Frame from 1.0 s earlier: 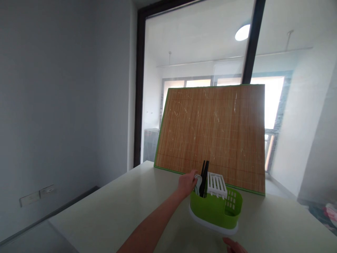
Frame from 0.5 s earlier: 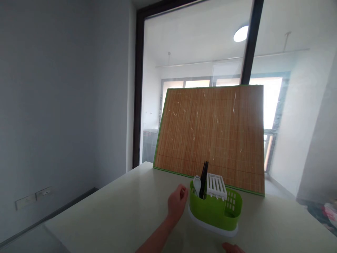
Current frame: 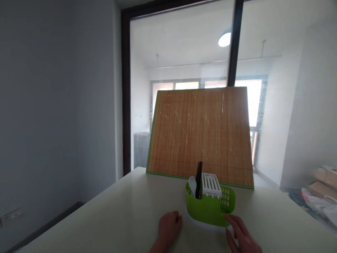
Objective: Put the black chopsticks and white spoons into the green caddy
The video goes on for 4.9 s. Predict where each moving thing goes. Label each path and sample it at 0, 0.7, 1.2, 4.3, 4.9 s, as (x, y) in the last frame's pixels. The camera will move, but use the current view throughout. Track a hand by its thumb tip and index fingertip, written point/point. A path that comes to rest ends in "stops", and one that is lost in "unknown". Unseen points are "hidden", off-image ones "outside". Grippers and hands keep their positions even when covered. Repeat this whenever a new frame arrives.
green utensil caddy: (210, 206) (214, 205) (247, 203) (276, 205) (271, 206)

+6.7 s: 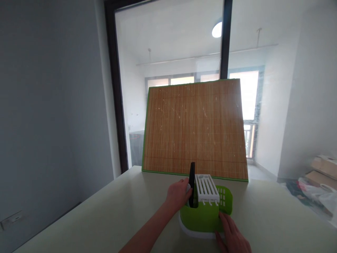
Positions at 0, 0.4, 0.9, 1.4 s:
bunch of white spoons: (188, 190) (181, 188) (104, 236) (90, 251)
left hand: (190, 189)/(188, 186) (179, 169)/(176, 170) (127, 207)/(130, 203) (125, 215)/(124, 209)

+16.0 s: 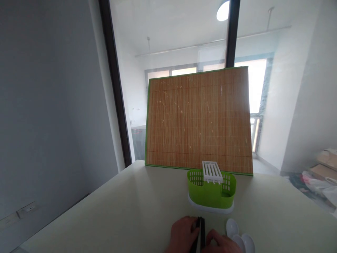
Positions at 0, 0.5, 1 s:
pair of black chopsticks: (196, 233) (197, 222) (204, 226)
left hand: (196, 230)/(198, 221) (194, 232)/(195, 229) (200, 223)/(201, 223)

